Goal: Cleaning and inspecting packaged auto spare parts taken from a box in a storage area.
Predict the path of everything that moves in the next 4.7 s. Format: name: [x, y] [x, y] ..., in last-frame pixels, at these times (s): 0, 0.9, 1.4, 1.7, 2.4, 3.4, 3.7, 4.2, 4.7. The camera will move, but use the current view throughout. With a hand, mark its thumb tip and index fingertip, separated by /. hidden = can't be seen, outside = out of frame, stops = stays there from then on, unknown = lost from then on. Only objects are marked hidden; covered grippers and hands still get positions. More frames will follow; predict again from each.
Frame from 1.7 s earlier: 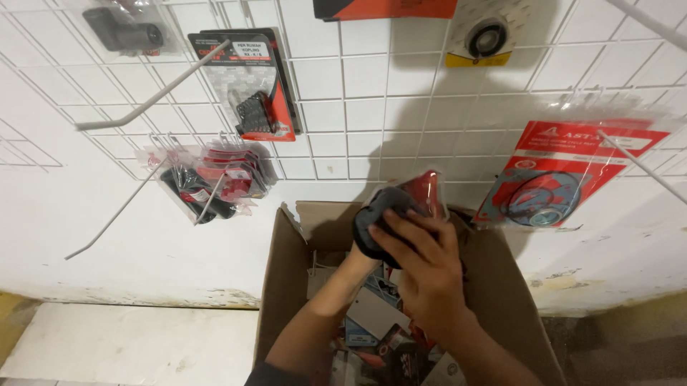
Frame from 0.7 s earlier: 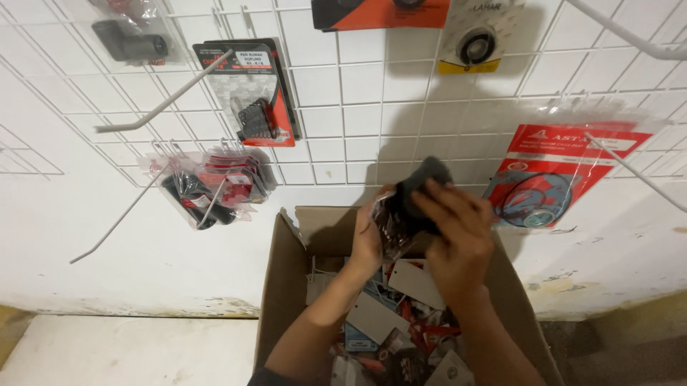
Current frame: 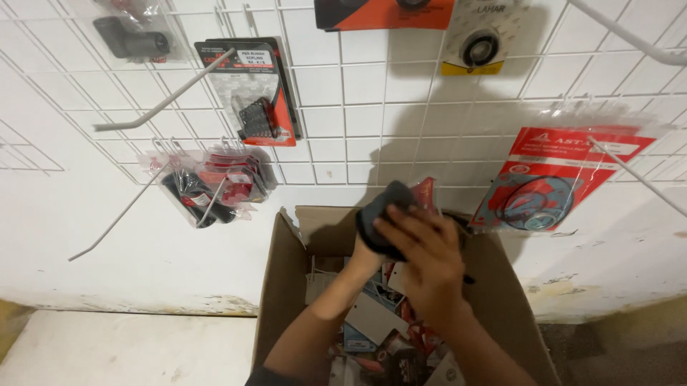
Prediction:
grey and yellow cleaning cloth: [385, 219] [403, 207] [401, 208] [375, 218] [402, 207] [428, 264] [432, 267] [398, 220] [405, 203]
small red and clear packet of parts: [420, 198] [364, 195] [367, 193] [388, 192] [378, 199] [403, 196] [391, 197] [397, 188] [394, 195]
left hand: [387, 221]/[388, 203] [354, 200]/[354, 185] [355, 198]/[364, 190] [357, 199]/[368, 191] [363, 199]/[382, 192] [376, 197]/[390, 175] [373, 189]/[377, 167] [355, 198]/[384, 164] [366, 170]/[392, 155]
right hand: [418, 242]/[376, 218] [435, 235]/[390, 206] [418, 249]/[393, 208] [401, 257]/[370, 221] [431, 226]/[391, 206] [424, 221]/[424, 193] [408, 233]/[421, 188] [405, 258]/[385, 225] [419, 231]/[402, 203]

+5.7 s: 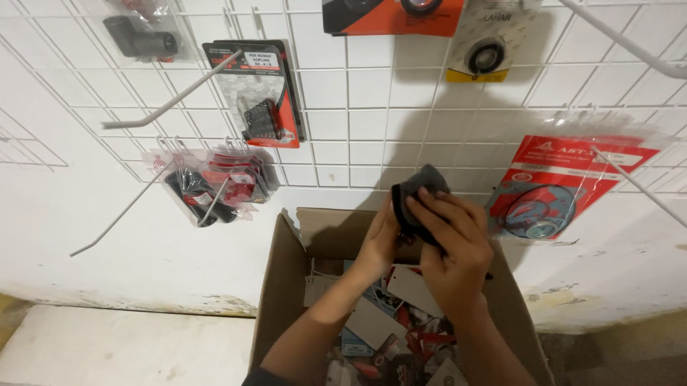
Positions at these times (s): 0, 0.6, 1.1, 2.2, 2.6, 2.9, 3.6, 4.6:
grey and yellow cleaning cloth: [419, 202] [417, 206] [403, 229] [404, 288] [367, 325] stops
small red and clear packet of parts: hidden [375, 192] [381, 194] [398, 188] [328, 231] [276, 256] [217, 250] [231, 208]
left hand: [394, 205]/[403, 187] [332, 182]/[373, 169] [337, 169]/[390, 167] [380, 175]/[387, 159] [286, 215]/[305, 208] [223, 250]/[242, 247] [180, 240]/[181, 236] [204, 203]/[193, 196]
right hand: [437, 229]/[406, 197] [433, 227]/[409, 203] [428, 248]/[396, 235] [415, 297]/[388, 293] [354, 288]/[348, 252] [296, 252]/[297, 239] [222, 242]/[225, 238] [239, 205]/[248, 195]

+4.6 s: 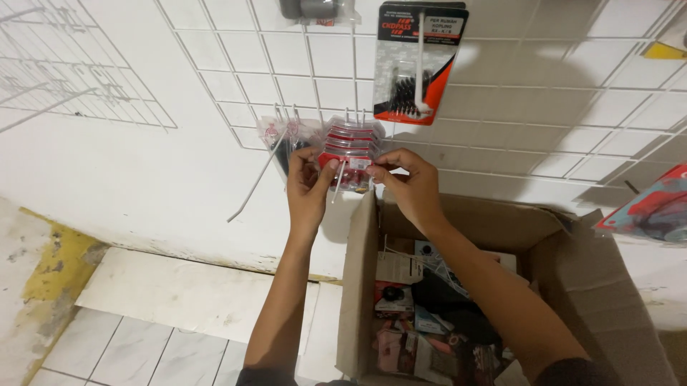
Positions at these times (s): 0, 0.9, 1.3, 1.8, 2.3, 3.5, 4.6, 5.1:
grey and yellow cleaning cloth: [449, 306] [456, 316] [531, 282] [521, 283] [542, 280] [559, 198] [565, 206] [567, 200]
black spring blister pack with white card back: [491, 316] [491, 316] [491, 316] [472, 313] [530, 240] [601, 191] [638, 174] [604, 178]
left hand: [338, 163]/[323, 155] [463, 266]/[460, 243] [468, 284]/[440, 277] [450, 300]/[439, 288] [483, 220]/[492, 215] [520, 128]/[570, 140] [527, 141]/[604, 164] [512, 154]/[559, 163]
right hand: [371, 168]/[379, 159] [457, 298]/[453, 286] [503, 244]/[505, 229] [504, 262]/[504, 245] [578, 267]/[548, 268] [572, 206]/[579, 179] [587, 225]/[543, 202] [586, 209]/[549, 185]

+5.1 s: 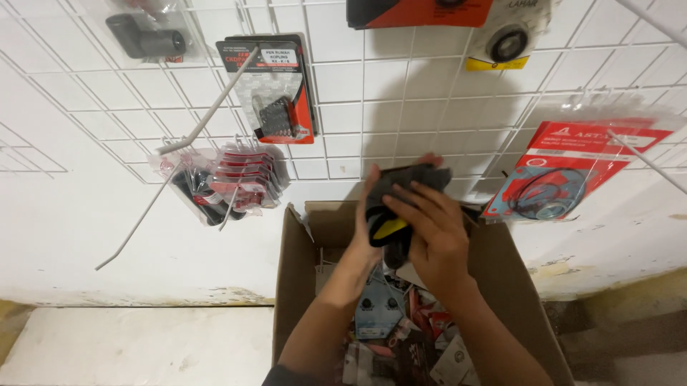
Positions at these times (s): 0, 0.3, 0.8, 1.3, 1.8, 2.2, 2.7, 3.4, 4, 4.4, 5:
grey and yellow cleaning cloth: [399, 206] [392, 214] [403, 200] [391, 218] [428, 195] [419, 202] [403, 206] [422, 203] [403, 221] [407, 217] [434, 224]
black spring blister pack with white card back: [399, 188] [392, 187] [395, 235] [392, 188] [397, 212] [396, 209] [390, 205] [388, 222] [370, 205] [375, 202] [374, 199]
left hand: [370, 165]/[414, 167] [353, 157]/[416, 160] [361, 156]/[418, 161] [350, 148]/[418, 161] [370, 162]/[382, 170] [376, 138]/[411, 149] [354, 149]/[361, 158] [370, 168]/[422, 161] [318, 152]/[360, 145] [321, 171]/[358, 165] [312, 160]/[370, 154]
right hand: [418, 210]/[381, 195] [412, 215]/[375, 207] [429, 203]/[388, 187] [418, 220]/[378, 212] [452, 204]/[425, 181] [446, 213]/[415, 193] [428, 201]/[390, 190] [447, 207]/[408, 190] [435, 228]/[414, 210] [429, 223]/[421, 207] [412, 225]/[417, 199]

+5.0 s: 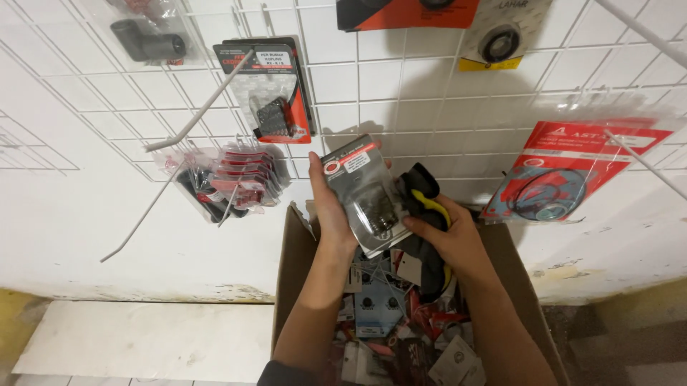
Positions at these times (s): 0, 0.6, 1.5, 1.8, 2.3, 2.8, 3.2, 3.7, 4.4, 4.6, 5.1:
grey and yellow cleaning cloth: [427, 223] [433, 203] [413, 231] [402, 231] [417, 222] [420, 215] [407, 211] [426, 212] [415, 226] [433, 207] [437, 205]
black spring blister pack with white card back: [366, 196] [399, 181] [368, 178] [389, 178] [412, 180] [407, 182] [405, 179] [424, 187] [388, 185] [418, 191] [426, 216]
left hand: [305, 157]/[362, 152] [371, 173]/[403, 147] [323, 165]/[385, 142] [370, 192]/[394, 156] [382, 189]/[408, 161] [366, 170]/[419, 157] [371, 166]/[421, 163] [393, 179]/[438, 184] [351, 157]/[410, 156] [393, 165]/[430, 171] [408, 167]/[441, 192]
right hand: [406, 224]/[411, 198] [437, 208]/[441, 178] [433, 213]/[405, 213] [416, 231]/[403, 207] [430, 223]/[424, 196] [448, 214]/[426, 182] [430, 203]/[397, 197] [437, 203]/[414, 210] [408, 241]/[407, 256] [441, 207]/[422, 220] [451, 220]/[420, 196]

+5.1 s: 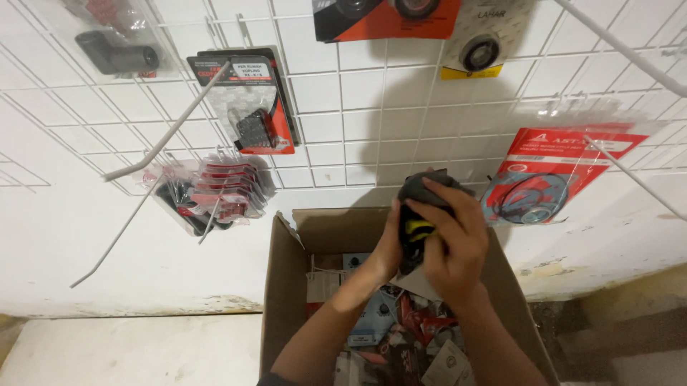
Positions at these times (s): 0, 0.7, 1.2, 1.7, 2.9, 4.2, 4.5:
grey and yellow cleaning cloth: [423, 210] [437, 195] [433, 220] [402, 236] [396, 224] [390, 219] [392, 253]
black spring blister pack with white card back: [413, 220] [416, 215] [399, 203] hidden [388, 180] [397, 191] [377, 199]
left hand: [394, 172]/[428, 195] [411, 189]/[411, 173] [385, 185]/[391, 173] [381, 203]/[374, 155] [363, 197]/[387, 192] [360, 186]/[375, 170] [342, 179]/[366, 169]
right hand: [438, 226]/[406, 202] [430, 200]/[425, 184] [426, 217]/[438, 186] [414, 255]/[402, 216] [403, 249]/[386, 225] [408, 227]/[387, 190] [398, 265]/[381, 244]

